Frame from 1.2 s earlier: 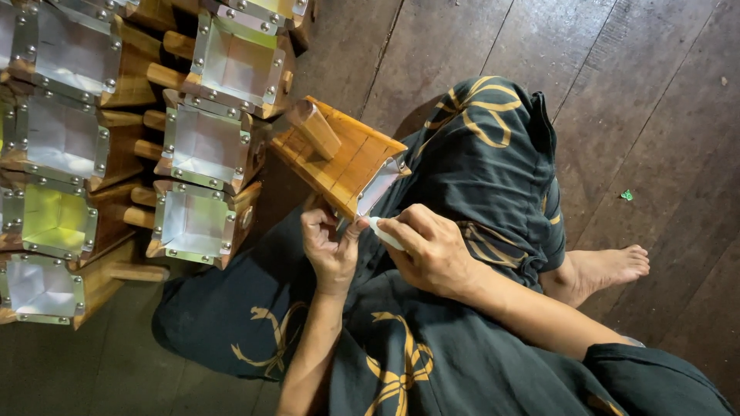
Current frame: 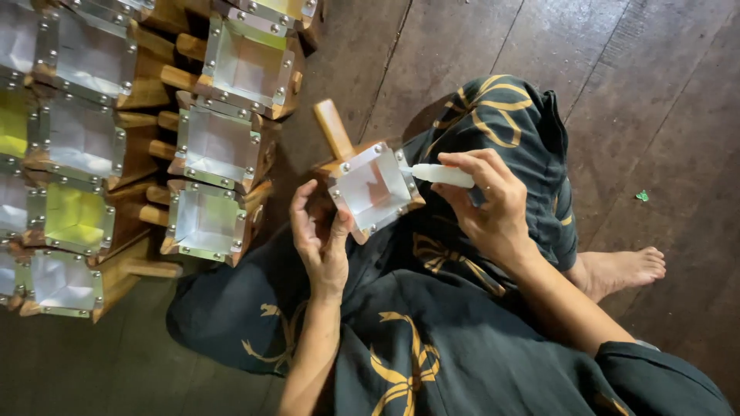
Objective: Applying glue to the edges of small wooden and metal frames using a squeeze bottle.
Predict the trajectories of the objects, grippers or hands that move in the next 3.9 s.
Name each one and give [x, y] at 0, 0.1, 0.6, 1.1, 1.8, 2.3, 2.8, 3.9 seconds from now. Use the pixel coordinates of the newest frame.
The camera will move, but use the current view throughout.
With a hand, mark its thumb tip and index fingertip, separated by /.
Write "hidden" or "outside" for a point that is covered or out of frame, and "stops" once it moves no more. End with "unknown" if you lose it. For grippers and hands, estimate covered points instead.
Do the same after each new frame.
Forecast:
wooden box with metal rim and handle: [372, 191] [376, 193] [358, 233] [371, 233] [373, 230] [368, 219] [382, 245] [378, 244]
small white glue squeeze bottle: [446, 174] [446, 171] [407, 176] [400, 182] [399, 179] [421, 172] [414, 204] [405, 205]
left hand: [347, 210]/[315, 184] [346, 206]/[318, 177] [334, 187]/[345, 181] [366, 176]/[361, 202] [372, 170]/[363, 196] [379, 163]/[374, 173] [391, 198]/[388, 212] [382, 196]/[384, 209]
right hand: [436, 179]/[441, 157] [441, 173]/[441, 154] [407, 177]/[403, 161] [397, 184]/[396, 182] [400, 172]/[398, 178] [419, 172]/[413, 165] [412, 205]/[410, 205] [407, 204]/[406, 208]

